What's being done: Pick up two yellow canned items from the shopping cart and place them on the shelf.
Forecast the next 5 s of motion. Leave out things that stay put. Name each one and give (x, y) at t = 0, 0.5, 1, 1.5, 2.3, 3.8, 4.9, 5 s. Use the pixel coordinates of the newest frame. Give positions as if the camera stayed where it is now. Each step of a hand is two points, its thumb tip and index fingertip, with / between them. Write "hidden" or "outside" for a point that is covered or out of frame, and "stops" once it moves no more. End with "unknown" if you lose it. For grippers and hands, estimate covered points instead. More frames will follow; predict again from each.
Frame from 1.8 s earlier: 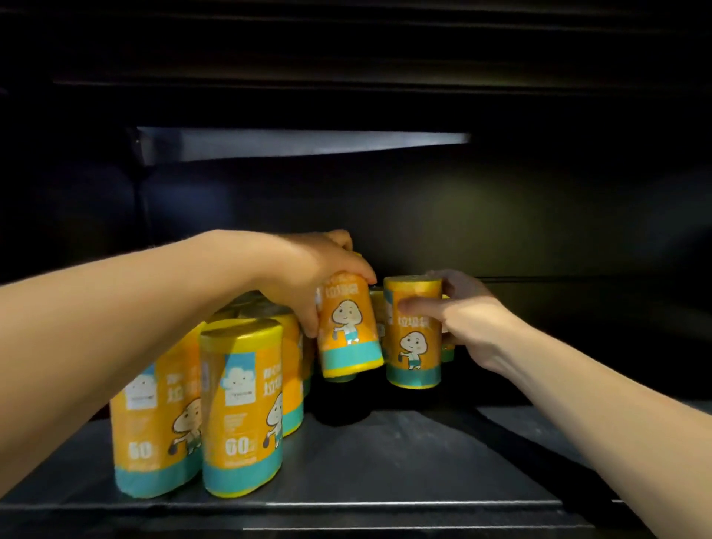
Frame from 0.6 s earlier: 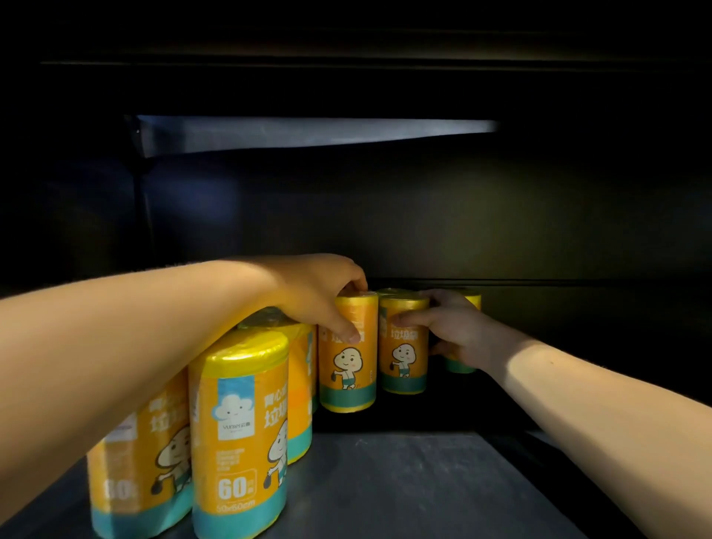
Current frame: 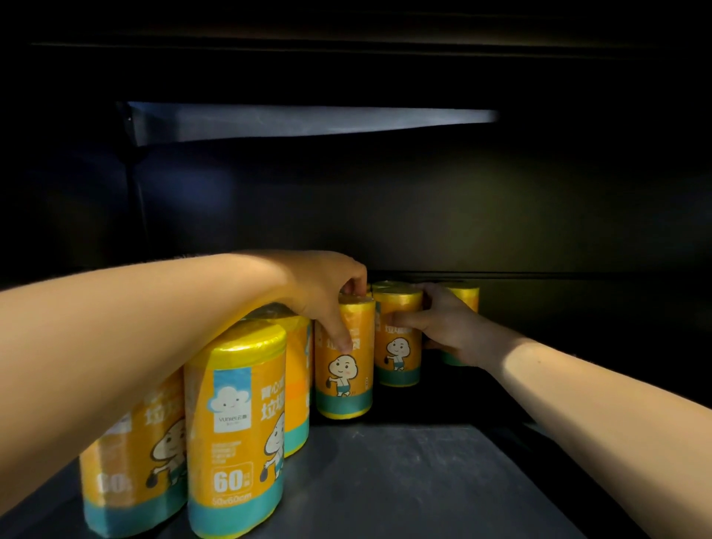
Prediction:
left hand: (353, 346)/(367, 295) (366, 318)/(373, 282) (430, 287)/(430, 263) outside unknown
right hand: (382, 321)/(400, 290) (393, 332)/(413, 298) (445, 338)/(452, 297) outside unknown

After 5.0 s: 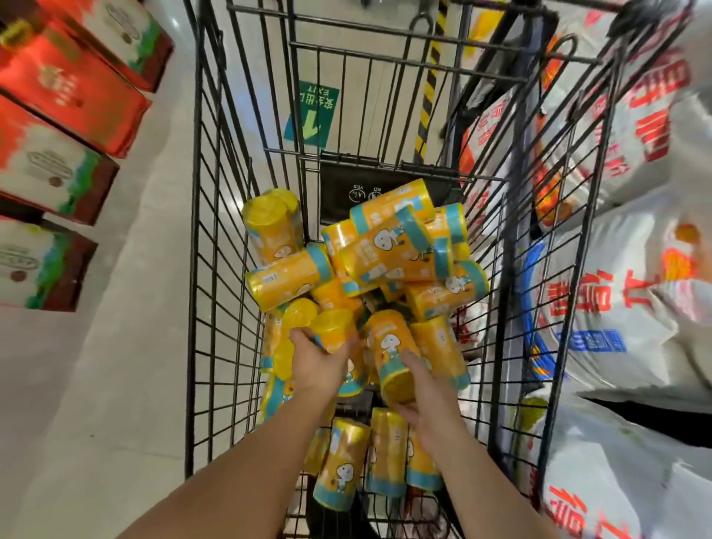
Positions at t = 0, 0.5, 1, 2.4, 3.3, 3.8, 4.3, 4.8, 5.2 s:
yellow garbage bag roll: (339, 349) (304, 393) outside hidden hidden hidden hidden hidden hidden
yellow garbage bag roll: (393, 355) (397, 408) hidden hidden hidden hidden hidden hidden hidden
left hand: (353, 334)/(317, 339) (338, 370)/(302, 319) outside unknown
right hand: (398, 347)/(406, 363) (381, 443)/(372, 407) unknown

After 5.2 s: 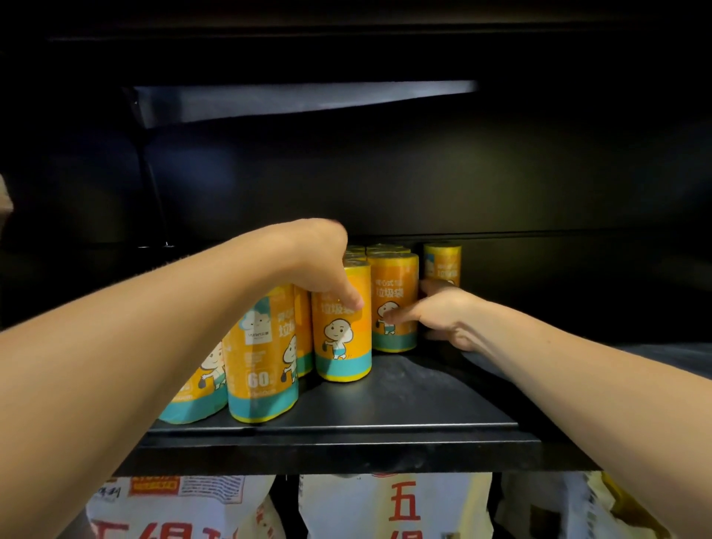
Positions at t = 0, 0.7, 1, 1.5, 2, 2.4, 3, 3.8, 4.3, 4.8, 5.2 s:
left hand: (366, 298)/(343, 250) (364, 298)/(343, 258) (381, 286)/(353, 215) (381, 305)/(349, 242) outside unknown
right hand: (380, 318)/(401, 289) (379, 319)/(401, 281) (396, 304)/(425, 263) (414, 330)/(422, 282) outside outside outside outside outside outside outside

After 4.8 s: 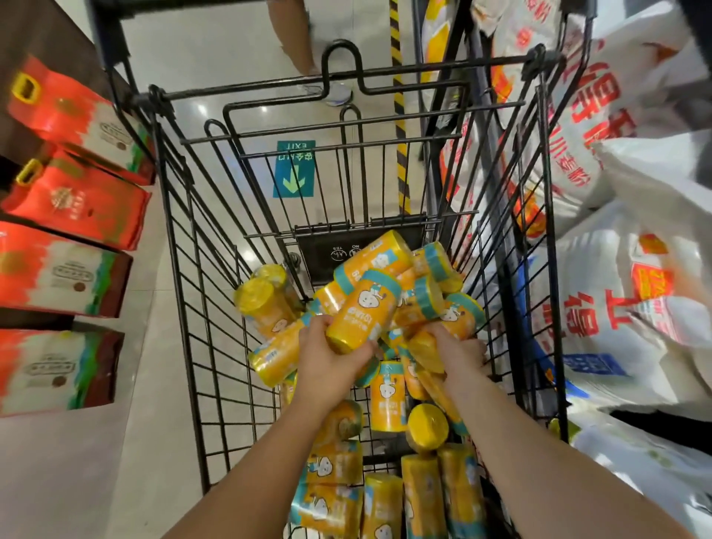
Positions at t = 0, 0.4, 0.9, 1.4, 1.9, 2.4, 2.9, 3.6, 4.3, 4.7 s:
yellow garbage bag roll: (363, 312) (323, 384) (255, 523) hidden hidden hidden hidden hidden hidden hidden
yellow garbage bag roll: (447, 328) (452, 361) (466, 511) hidden hidden hidden hidden hidden hidden hidden
left hand: (381, 343)/(343, 320) (342, 399)/(308, 353) outside/(214, 444) unknown
right hand: (429, 324)/(462, 337) (441, 358)/(478, 374) outside/(499, 526) unknown

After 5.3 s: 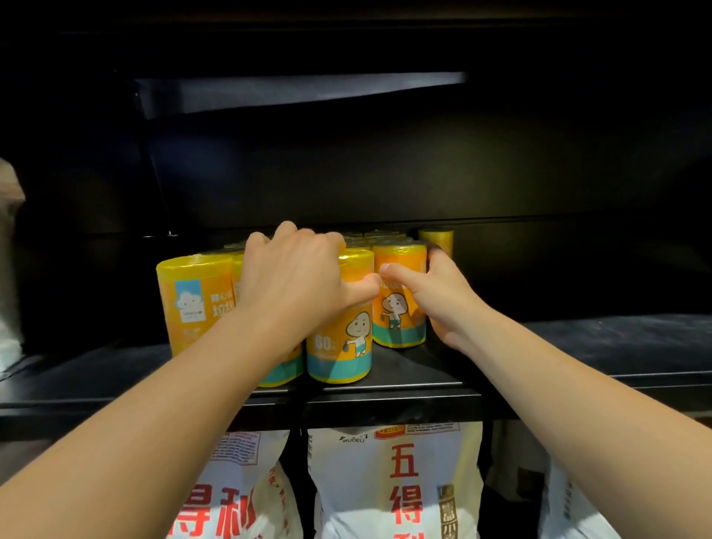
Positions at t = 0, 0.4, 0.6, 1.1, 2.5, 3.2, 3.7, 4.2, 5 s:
left hand: (384, 267)/(336, 237) (387, 270)/(332, 233) (384, 274)/(337, 225) (378, 247)/(342, 217) unknown
right hand: (379, 264)/(396, 246) (379, 267)/(403, 245) (383, 279)/(419, 236) (408, 268)/(426, 213) outside outside outside outside outside

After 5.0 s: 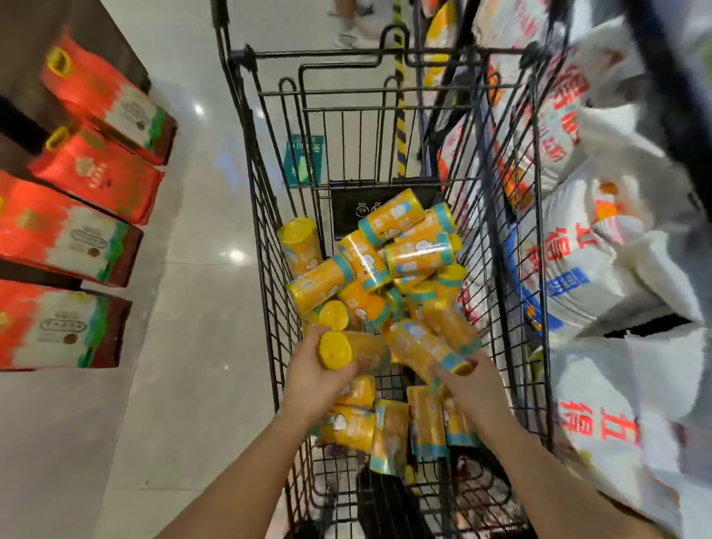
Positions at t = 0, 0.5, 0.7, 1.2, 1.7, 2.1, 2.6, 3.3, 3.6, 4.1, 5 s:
yellow garbage bag roll: (354, 351) (357, 414) (408, 506) hidden hidden hidden hidden hidden hidden hidden hidden
yellow garbage bag roll: (427, 351) (498, 485) outside hidden hidden hidden hidden hidden hidden hidden hidden
left hand: (368, 365)/(344, 329) (363, 409)/(332, 340) (432, 505)/(405, 423) unknown
right hand: (430, 362)/(455, 358) outside/(469, 473) unknown

